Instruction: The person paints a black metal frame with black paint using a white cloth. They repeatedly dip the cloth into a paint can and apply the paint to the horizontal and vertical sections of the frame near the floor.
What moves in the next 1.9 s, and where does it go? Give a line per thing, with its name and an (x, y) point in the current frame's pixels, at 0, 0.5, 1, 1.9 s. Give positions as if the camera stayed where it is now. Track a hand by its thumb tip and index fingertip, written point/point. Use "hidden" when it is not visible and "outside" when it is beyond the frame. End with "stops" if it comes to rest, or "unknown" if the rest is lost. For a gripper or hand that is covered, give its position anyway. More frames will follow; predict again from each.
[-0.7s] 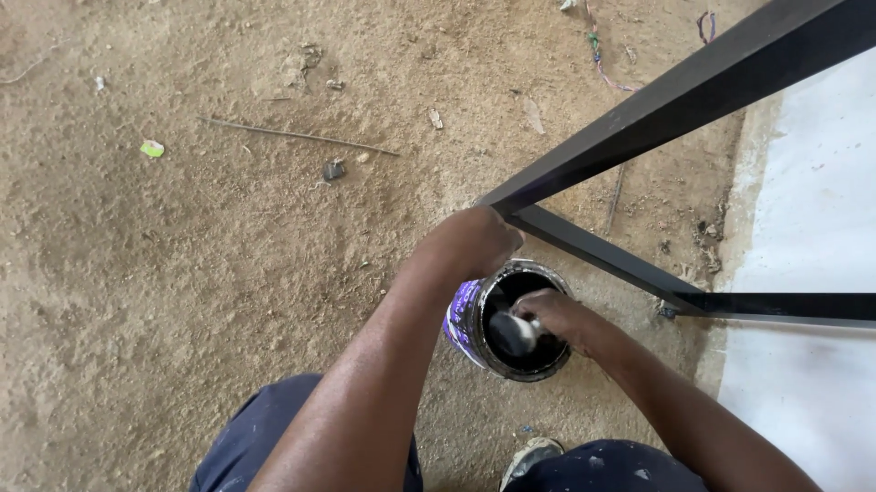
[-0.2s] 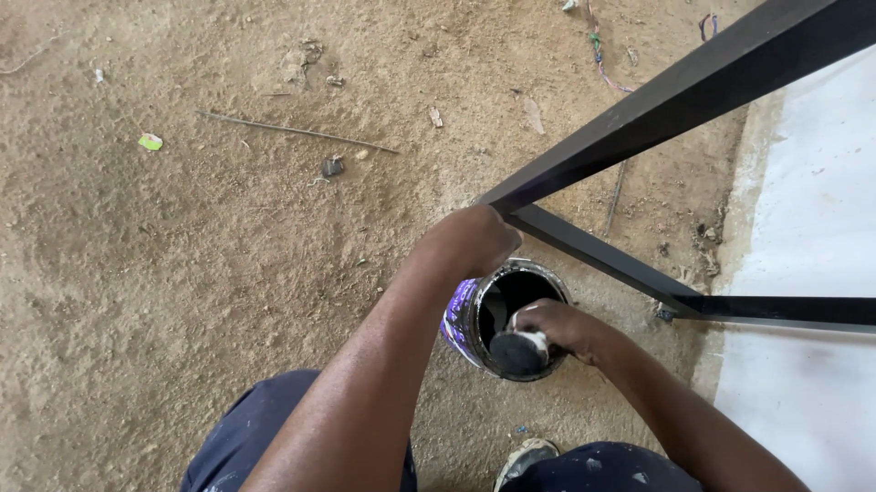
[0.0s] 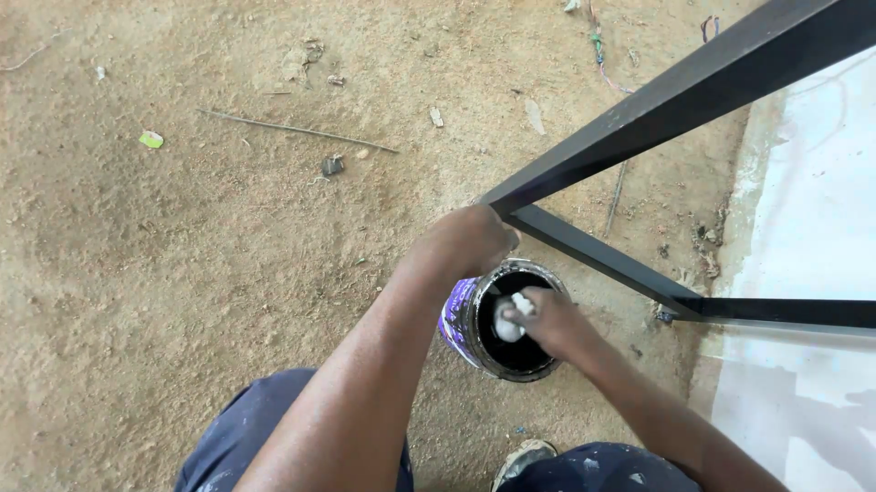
paint-stained white cloth: (511, 318) (506, 314) (518, 323) (508, 341)
right hand: (510, 323)/(514, 315) (510, 320)/(515, 323) (522, 303)/(518, 310) (494, 325)/(502, 329)

